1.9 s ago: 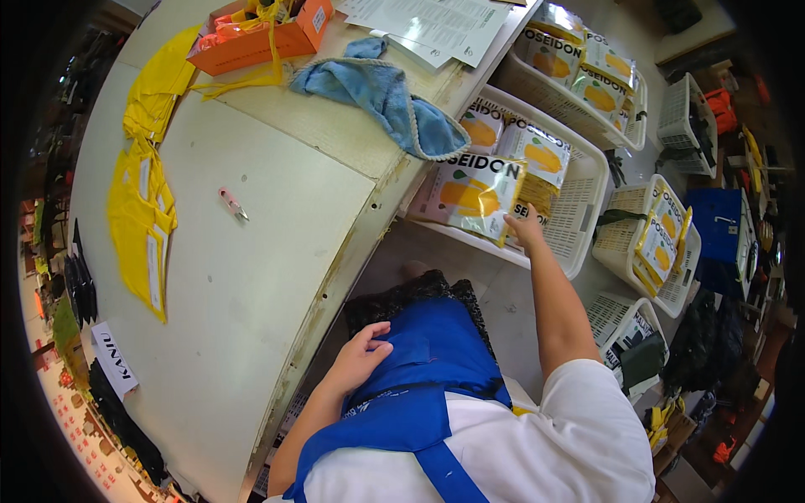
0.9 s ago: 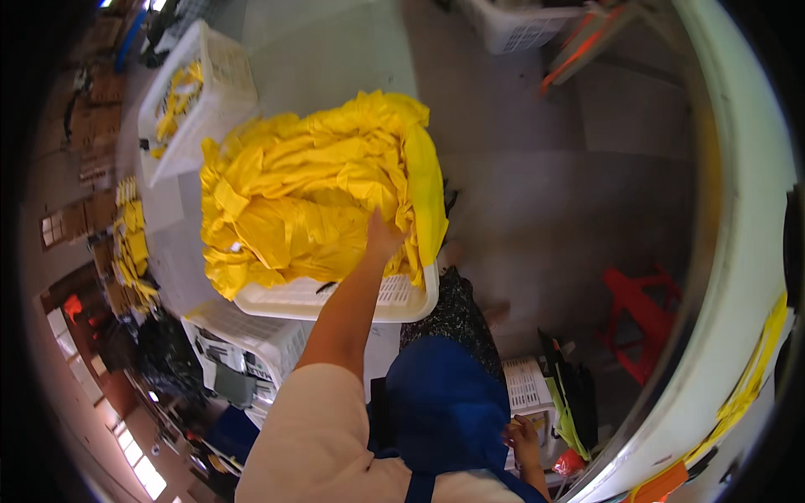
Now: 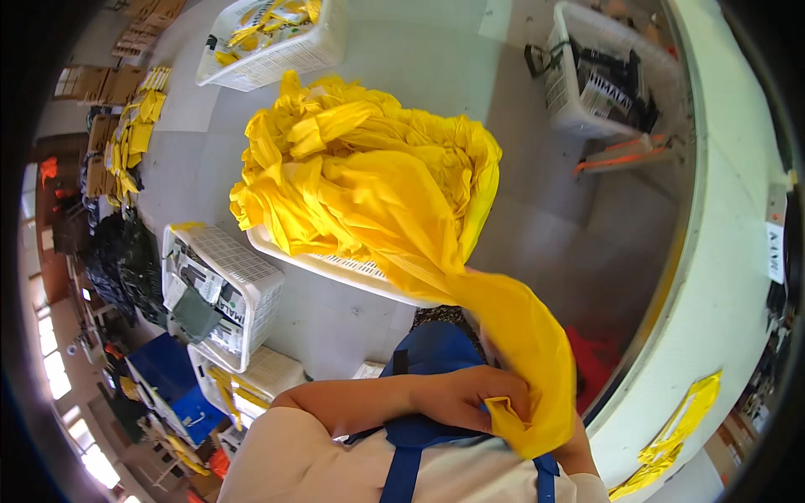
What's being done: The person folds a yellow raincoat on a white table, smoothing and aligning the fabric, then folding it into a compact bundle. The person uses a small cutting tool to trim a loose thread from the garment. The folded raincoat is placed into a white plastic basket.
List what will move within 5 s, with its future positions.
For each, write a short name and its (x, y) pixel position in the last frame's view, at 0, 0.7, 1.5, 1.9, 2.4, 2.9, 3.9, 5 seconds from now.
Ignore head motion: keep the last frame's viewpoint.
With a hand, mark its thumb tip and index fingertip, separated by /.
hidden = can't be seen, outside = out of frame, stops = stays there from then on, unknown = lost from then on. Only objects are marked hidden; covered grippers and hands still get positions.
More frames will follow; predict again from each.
yellow hooded raincoat: (434, 251) (629, 450) (723, 428) (717, 369) (744, 371) (751, 415) (708, 417) (690, 406)
left hand: (495, 428)/(516, 413) (515, 297)/(521, 288) (730, 382)/(747, 374) (693, 295)/(707, 278) (746, 263)/(740, 266) (748, 365)/(746, 358) (640, 362)/(647, 342) (674, 314)/(680, 301)

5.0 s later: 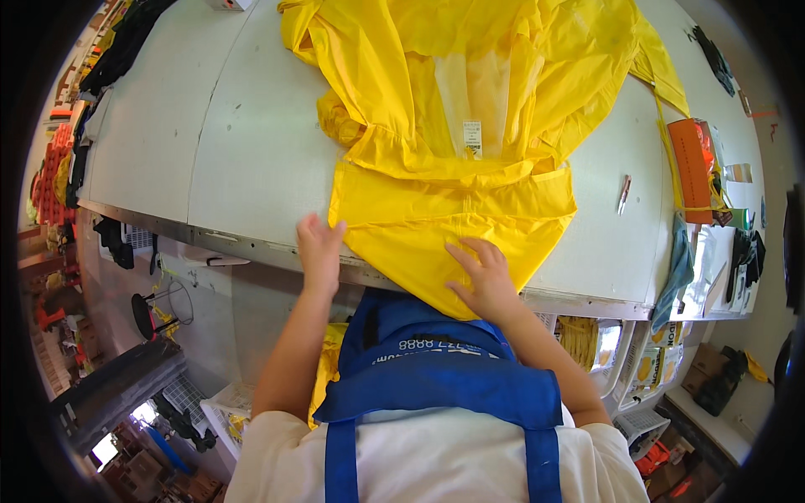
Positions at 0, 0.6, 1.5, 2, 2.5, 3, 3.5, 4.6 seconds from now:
yellow hooded raincoat: (465, 119) (466, 99) (470, 96) (465, 91) (467, 86) (470, 72) (465, 65) (466, 87)
left hand: (341, 220)/(327, 212) (483, 255)/(482, 220) (441, 210)/(453, 181) (453, 239)/(461, 205) (460, 253)/(460, 241) (459, 206)/(453, 194) (452, 189)/(448, 178) (411, 215)/(415, 201)
right hand: (449, 289)/(450, 257) (499, 132)/(499, 121) (482, 258)/(465, 238) (491, 249)/(495, 243) (483, 226)/(498, 208) (478, 222)/(478, 208) (489, 188)/(490, 177) (494, 221)/(492, 212)

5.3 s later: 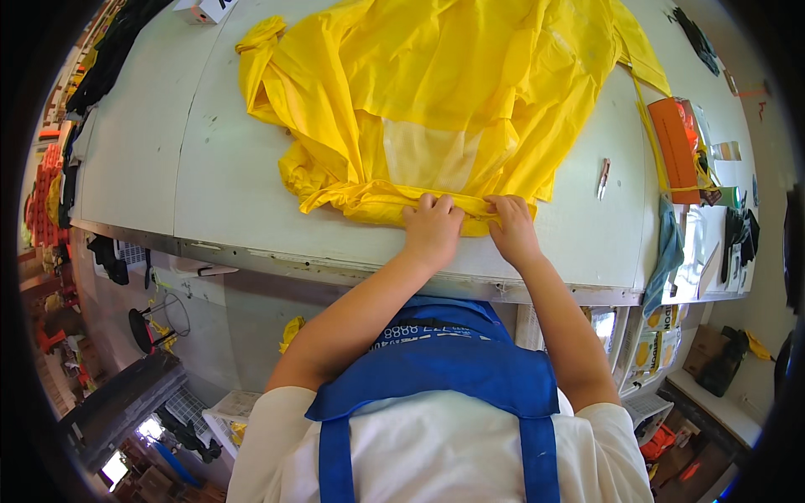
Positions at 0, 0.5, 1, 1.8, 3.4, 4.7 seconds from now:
yellow hooded raincoat: (434, 107) (438, 109) (436, 101) (439, 109) (354, 8) (339, 133)
left hand: (457, 228)/(461, 218) (463, 226)/(462, 219) (468, 230)/(462, 229) (383, 228)/(376, 229) (98, 115)/(113, 60) (330, 268)/(301, 231)
right hand: (495, 224)/(489, 205) (480, 221)/(482, 217) (480, 232)/(482, 225) (502, 226)/(511, 203) (716, 225)/(719, 206) (354, 257)/(339, 227)

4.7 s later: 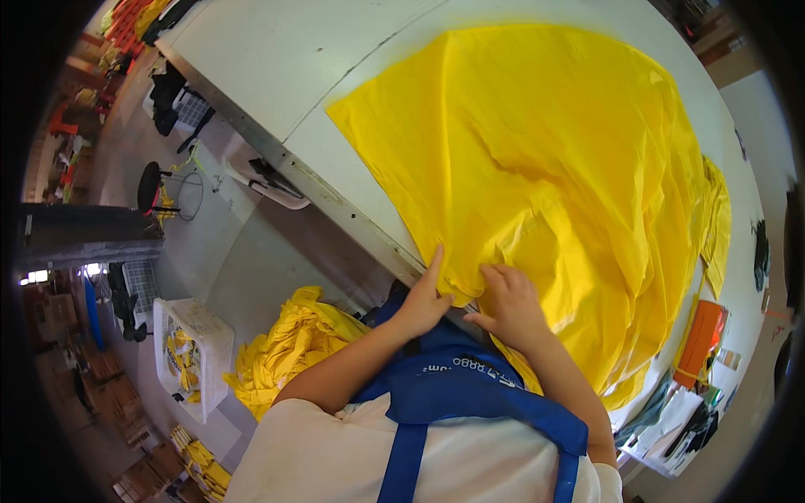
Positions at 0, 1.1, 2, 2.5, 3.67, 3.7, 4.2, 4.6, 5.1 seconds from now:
yellow hooded raincoat: (541, 201) (584, 220) (582, 223) (535, 230) (540, 249) (539, 248) (553, 247) (550, 243) (532, 246)
left hand: (447, 296)/(439, 245) (333, 170)/(305, 146) (594, 201)/(609, 163) (478, 245)/(473, 213) (490, 292)/(492, 256) (482, 286)/(478, 250) (560, 295)/(586, 262) (573, 282)/(586, 266) (502, 307)/(484, 281)
right hand: (487, 306)/(494, 275) (675, 317)/(686, 326) (559, 353)/(558, 335) (557, 387)/(562, 369) (633, 298)/(633, 286) (627, 302)/(628, 291) (543, 341)/(562, 338) (554, 339)/(568, 333) (628, 300)/(628, 288)

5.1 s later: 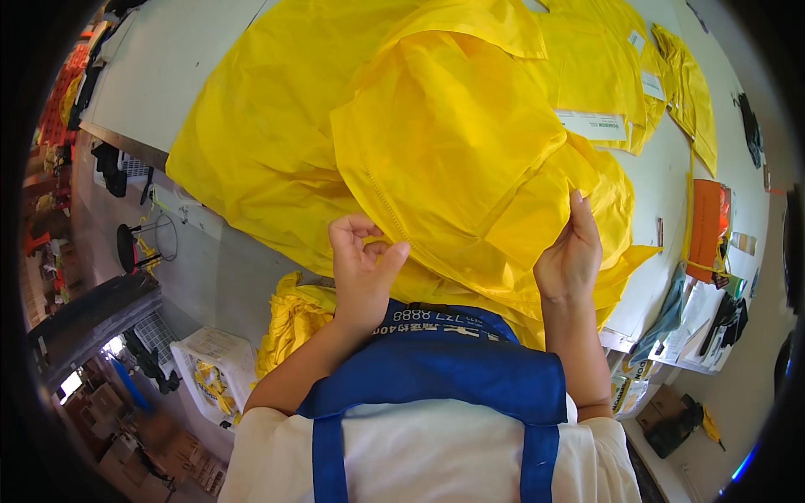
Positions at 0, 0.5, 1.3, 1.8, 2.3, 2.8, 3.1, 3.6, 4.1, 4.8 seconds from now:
yellow hooded raincoat: (409, 163) (412, 162) (420, 162) (437, 152) (400, 164) (390, 168) (391, 167) (386, 159) (390, 155) (402, 141)
small thread snips: (659, 231) (659, 231) hidden hidden hidden (520, 238) (508, 248) (583, 200) (508, 239) hidden
left hand: (400, 243)/(369, 221) (423, 208)/(445, 180) (460, 245)/(425, 184) (455, 253)/(410, 187) (461, 257)/(420, 182) (459, 258)/(425, 187) (464, 259)/(434, 186) (474, 258)/(426, 184) (477, 256)/(430, 181) (358, 140)/(331, 134)
right hand: (576, 195)/(571, 179) (566, 210)/(568, 204) (663, 197)/(670, 191) (666, 214)/(668, 208) (583, 217)/(587, 189) (529, 257)/(531, 213) (519, 265)/(517, 227) (586, 214)/(583, 184) (521, 260)/(513, 225) (645, 144)/(660, 133)

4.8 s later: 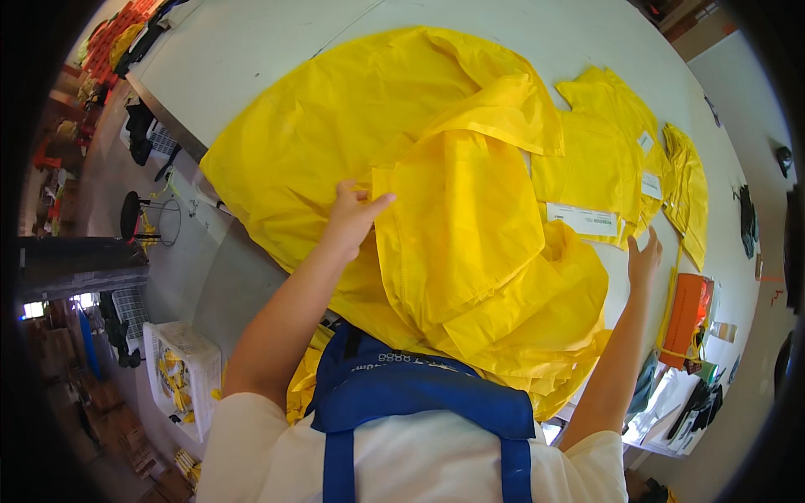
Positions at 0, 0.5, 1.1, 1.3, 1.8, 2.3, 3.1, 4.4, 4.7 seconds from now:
yellow hooded raincoat: (421, 207) (359, 199) (321, 203) (346, 205) (294, 198) (334, 214) (386, 216) (414, 227) (440, 237)
left hand: (386, 198)/(362, 185) (348, 190)/(351, 180) (262, 247)/(268, 259) (272, 255)/(293, 248) (272, 243)/(255, 187) (266, 165)/(264, 95) (375, 242)/(381, 218) (395, 278)/(383, 248) (281, 197)/(282, 201)
right hand: (633, 238)/(648, 229) (410, 166)/(391, 146) (392, 174)/(380, 173) (389, 168)/(382, 168) (298, 259)/(294, 252) (399, 220)/(386, 220) (388, 278)/(386, 267) (415, 244)/(419, 225) (569, 265)/(605, 251)

